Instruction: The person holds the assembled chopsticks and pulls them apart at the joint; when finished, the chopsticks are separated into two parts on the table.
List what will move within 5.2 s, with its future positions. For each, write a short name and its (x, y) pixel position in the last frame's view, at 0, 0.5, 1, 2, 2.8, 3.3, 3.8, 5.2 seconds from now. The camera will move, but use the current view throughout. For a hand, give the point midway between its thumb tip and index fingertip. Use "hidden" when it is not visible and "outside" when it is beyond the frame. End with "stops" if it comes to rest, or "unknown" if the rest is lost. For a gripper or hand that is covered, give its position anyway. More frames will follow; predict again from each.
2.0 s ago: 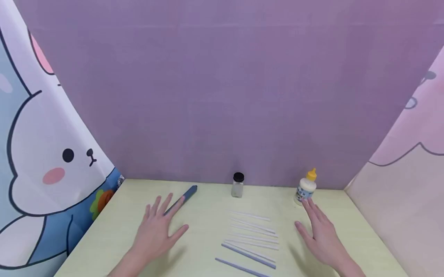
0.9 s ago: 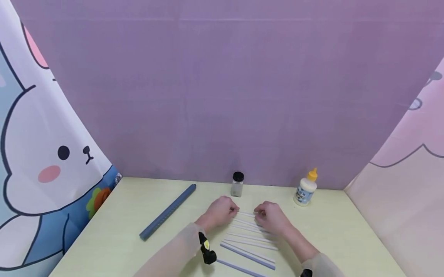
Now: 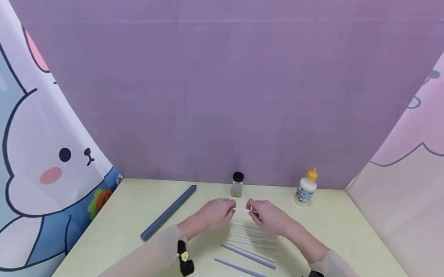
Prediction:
white chopstick half: (233, 209) (227, 227) (226, 237) (231, 238) (231, 228) (230, 236) hidden (188, 231)
white chopstick half: (253, 211) (249, 231) (250, 241) (256, 242) (256, 231) (255, 239) hidden (307, 236)
left hand: (231, 212) (225, 234) (223, 247) (228, 247) (231, 236) (229, 240) unknown
right hand: (247, 214) (247, 237) (249, 248) (257, 246) (253, 237) (251, 241) unknown

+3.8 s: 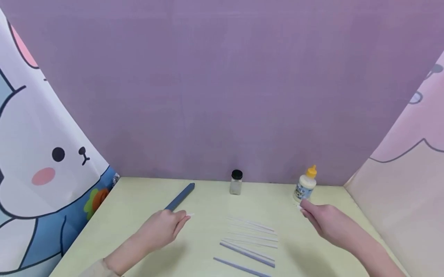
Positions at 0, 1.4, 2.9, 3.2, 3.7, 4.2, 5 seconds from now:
white chopstick half: (240, 219) (240, 219) (240, 219) (240, 219) (239, 220) (233, 211) (228, 218)
white chopstick half: (264, 228) (264, 228) (264, 228) (264, 228) (262, 225) (256, 211) (251, 215)

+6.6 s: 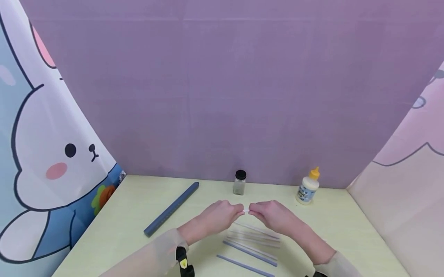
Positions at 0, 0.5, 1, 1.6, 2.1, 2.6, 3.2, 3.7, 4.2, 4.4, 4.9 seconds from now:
white chopstick half: (235, 211) (237, 215) (237, 214) (237, 213) (236, 215) (191, 207) (186, 225) (190, 230) stops
white chopstick half: (258, 212) (260, 216) (260, 215) (259, 214) (259, 216) (315, 200) (317, 224) (311, 240) (311, 246) stops
left hand: (239, 216) (240, 220) (240, 219) (239, 217) (239, 220) (193, 211) (191, 233) (196, 232) (198, 229) (198, 229) (227, 221)
right hand: (251, 216) (253, 219) (254, 219) (254, 218) (254, 222) (305, 204) (310, 225) (304, 242) (305, 247) (304, 245) (278, 226)

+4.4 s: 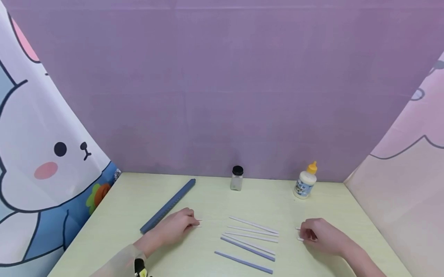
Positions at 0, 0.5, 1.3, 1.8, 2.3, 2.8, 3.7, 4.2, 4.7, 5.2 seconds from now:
white chopstick half: (241, 221) (241, 221) (240, 220) (232, 206) (228, 210) (229, 211) (227, 211) (227, 211) (203, 212) (182, 212)
white chopstick half: (266, 229) (266, 229) (263, 226) (256, 206) (252, 210) (253, 210) (252, 210) (251, 211) (294, 194) (313, 210)
left hand: (195, 226) (224, 217) (238, 219) (234, 210) (228, 215) stops
right hand: (302, 239) (276, 222) (259, 225) (251, 211) (246, 214) (248, 215) (248, 215) (248, 216) (287, 198) (304, 212)

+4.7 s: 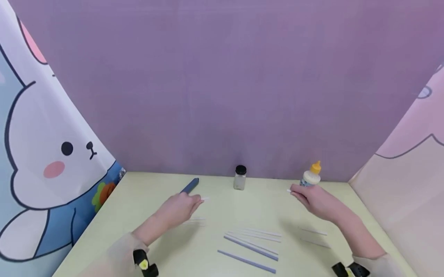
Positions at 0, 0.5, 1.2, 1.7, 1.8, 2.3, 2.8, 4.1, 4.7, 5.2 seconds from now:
white chopstick half: (207, 211) (185, 211) (190, 233) stops
white chopstick half: (298, 193) (317, 210) (315, 244) (315, 248) stops
white chopstick half: (244, 229) (244, 229) (244, 229) (244, 229) (244, 229) (244, 229) (242, 228) (234, 216) (238, 222) (236, 224)
white chopstick half: (269, 233) (269, 233) (269, 233) (269, 233) (269, 233) (269, 233) (266, 232) (259, 217) (263, 223) (261, 226)
right hand: (290, 197) (308, 212) (312, 245) (310, 249) (309, 247) (279, 224) (263, 230) (253, 221) (258, 227) (256, 230)

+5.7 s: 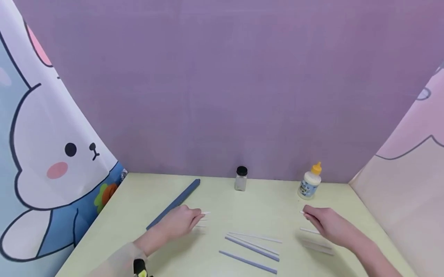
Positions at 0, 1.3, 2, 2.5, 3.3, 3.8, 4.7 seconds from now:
white chopstick half: (198, 214) (192, 240) (191, 236) (190, 236) stops
white chopstick half: (312, 215) (315, 254) (317, 255) (319, 256) hidden hidden hidden
white chopstick: (255, 237) (255, 237) (255, 237) (255, 237) (252, 235) (251, 225) (252, 216)
left hand: (200, 220) (191, 242) (191, 236) (223, 225) (240, 235) (240, 225) (242, 220)
right hand: (302, 219) (311, 255) (311, 253) (280, 229) (260, 239) (260, 227) (257, 222)

